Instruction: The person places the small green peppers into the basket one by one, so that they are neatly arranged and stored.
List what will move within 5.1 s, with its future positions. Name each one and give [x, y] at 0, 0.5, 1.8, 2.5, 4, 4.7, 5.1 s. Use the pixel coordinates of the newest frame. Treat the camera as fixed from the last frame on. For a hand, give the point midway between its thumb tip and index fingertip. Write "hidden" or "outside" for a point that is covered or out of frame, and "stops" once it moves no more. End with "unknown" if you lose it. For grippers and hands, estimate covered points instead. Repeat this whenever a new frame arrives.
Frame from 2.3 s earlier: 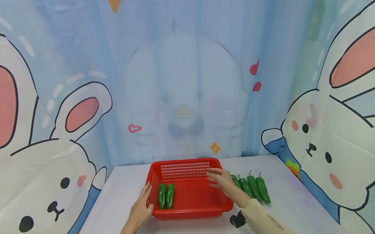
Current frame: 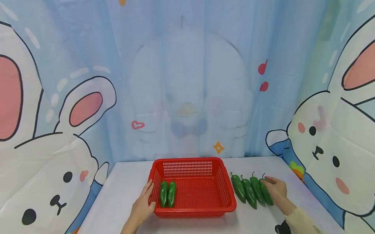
small green pepper: [266, 191] [265, 191] [265, 189] [265, 189] [257, 178] [241, 173] [233, 171]
right hand: [272, 177] [273, 180] [273, 186] [275, 186] [265, 173] [251, 168] [244, 167]

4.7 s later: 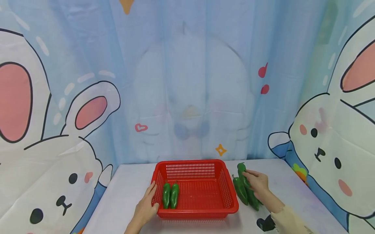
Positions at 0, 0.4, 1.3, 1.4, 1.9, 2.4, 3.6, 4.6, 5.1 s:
small green pepper: [243, 175] [236, 173] [217, 174] [216, 175] [204, 180] [195, 184] [187, 190] [185, 193] [186, 194]
right hand: [253, 170] [246, 169] [228, 169] [226, 170] [216, 174] [206, 178] [197, 184] [197, 189] [201, 187]

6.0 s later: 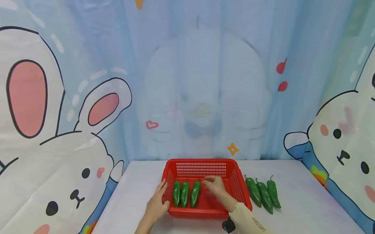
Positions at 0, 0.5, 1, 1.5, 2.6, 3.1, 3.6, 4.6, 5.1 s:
small green pepper: [273, 193] [273, 193] [273, 193] [273, 193] [273, 193] [273, 194] [272, 191] [273, 190] [266, 182]
right hand: [214, 177] [219, 173] [228, 169] [243, 164] [279, 178] [280, 183] [282, 186] [283, 185] [277, 177]

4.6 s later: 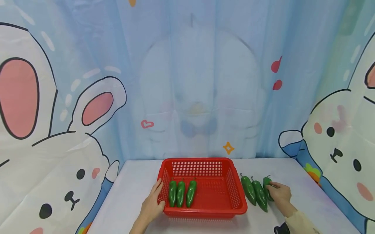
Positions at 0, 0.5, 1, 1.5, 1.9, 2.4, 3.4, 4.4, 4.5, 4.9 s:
small green pepper: [268, 189] [261, 180] [254, 175] [239, 170] [232, 170] [226, 171] [213, 178] [202, 191] stops
right hand: [278, 183] [272, 175] [266, 170] [251, 165] [245, 165] [238, 166] [225, 172] [213, 183] [213, 183] [210, 181]

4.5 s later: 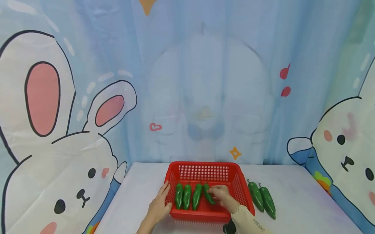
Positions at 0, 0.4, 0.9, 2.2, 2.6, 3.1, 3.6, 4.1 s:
right hand: [219, 188] [216, 185] [214, 185] [214, 187] [214, 185] [214, 177] [222, 173] [232, 170]

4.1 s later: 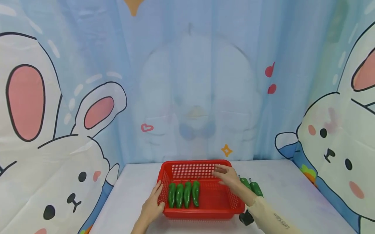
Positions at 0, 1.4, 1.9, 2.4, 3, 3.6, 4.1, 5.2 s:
plump green pepper: [257, 192] [257, 192] [257, 192] [257, 192] [256, 195] [256, 194] [257, 189] [239, 177]
right hand: [223, 167] [259, 174] [261, 180] [266, 182] [266, 186] [270, 187] [271, 181] [254, 170]

